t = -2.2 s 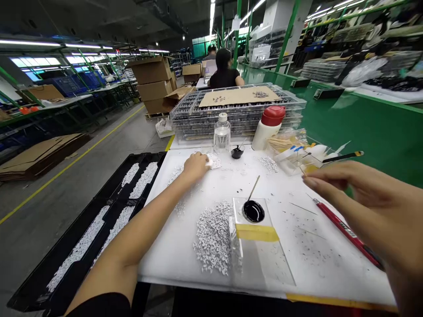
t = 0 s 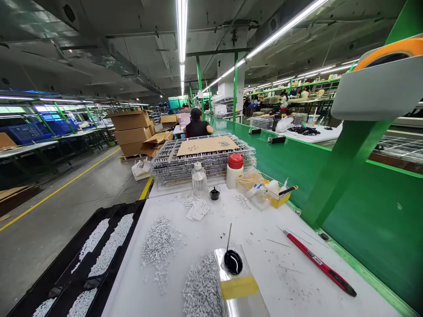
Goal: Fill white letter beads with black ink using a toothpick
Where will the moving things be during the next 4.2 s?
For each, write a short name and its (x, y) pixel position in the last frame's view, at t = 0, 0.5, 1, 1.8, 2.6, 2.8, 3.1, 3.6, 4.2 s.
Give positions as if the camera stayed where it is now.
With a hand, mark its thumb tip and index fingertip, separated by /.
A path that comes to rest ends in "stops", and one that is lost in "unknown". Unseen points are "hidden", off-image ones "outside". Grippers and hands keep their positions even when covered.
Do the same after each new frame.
thin wooden inking toothpick: hidden hidden (328, 292) (303, 294) (287, 309) (280, 314) (248, 316) outside (252, 258)
small white letter bead: hidden hidden hidden hidden (222, 301) (228, 303) (238, 314) (236, 297) (234, 283)

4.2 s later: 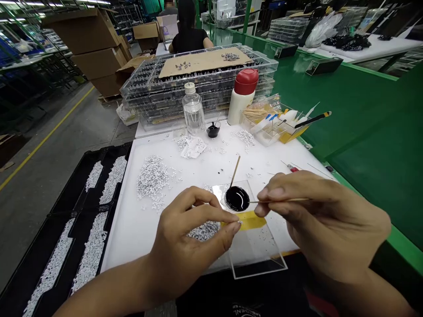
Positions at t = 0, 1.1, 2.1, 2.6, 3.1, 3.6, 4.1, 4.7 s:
thin wooden inking toothpick: (280, 201) (274, 210) (264, 221) (266, 222) (270, 207) (261, 202) (265, 206) (263, 221)
left hand: (231, 220)/(235, 220) (224, 214)/(227, 220) stops
right hand: (266, 210)/(270, 196) (252, 213)/(251, 207) (249, 223)/(254, 206) (255, 219)/(248, 203) (245, 226)/(250, 208) (251, 259)/(259, 228) (245, 261)/(253, 228) (252, 225)/(247, 203)

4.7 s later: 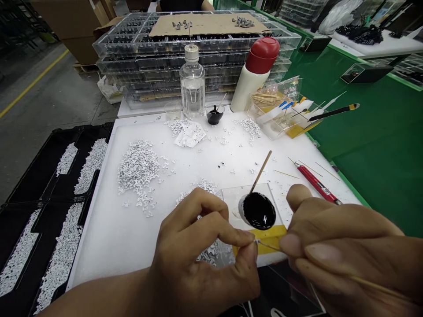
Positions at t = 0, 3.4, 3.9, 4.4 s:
right hand: (281, 253)/(312, 246) (269, 267)/(307, 259) (282, 263)/(308, 257) (282, 267)/(289, 266)

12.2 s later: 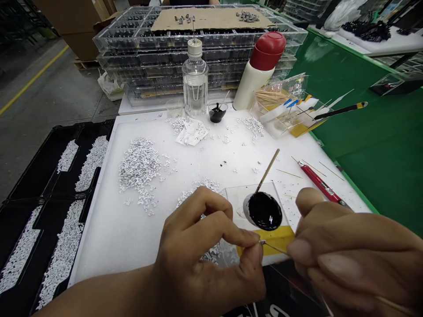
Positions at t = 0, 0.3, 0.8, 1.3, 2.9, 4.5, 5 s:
thin wooden inking toothpick: (332, 276) (333, 275) (333, 276) (331, 275) (337, 278) (353, 272) (313, 262)

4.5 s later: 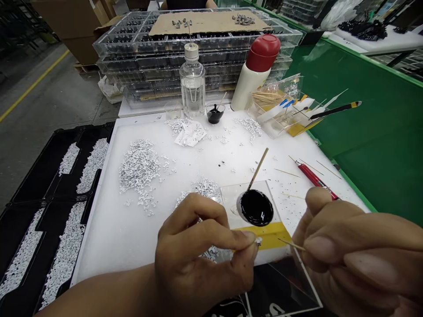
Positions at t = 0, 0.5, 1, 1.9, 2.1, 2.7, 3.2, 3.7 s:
thin wooden inking toothpick: (337, 264) (301, 255) (271, 248) (282, 252) (283, 253) (277, 257) (280, 260) (281, 261)
small white letter bead: (258, 240) (256, 240) (254, 239) (261, 246) (263, 248) (260, 253) stops
left hand: (239, 231)/(246, 246) (235, 232)/(237, 246) (237, 233)/(240, 249) (248, 243)/(256, 247) (248, 243)/(259, 248) (243, 246)/(248, 265) (241, 246)/(243, 267) (244, 248)/(244, 269)

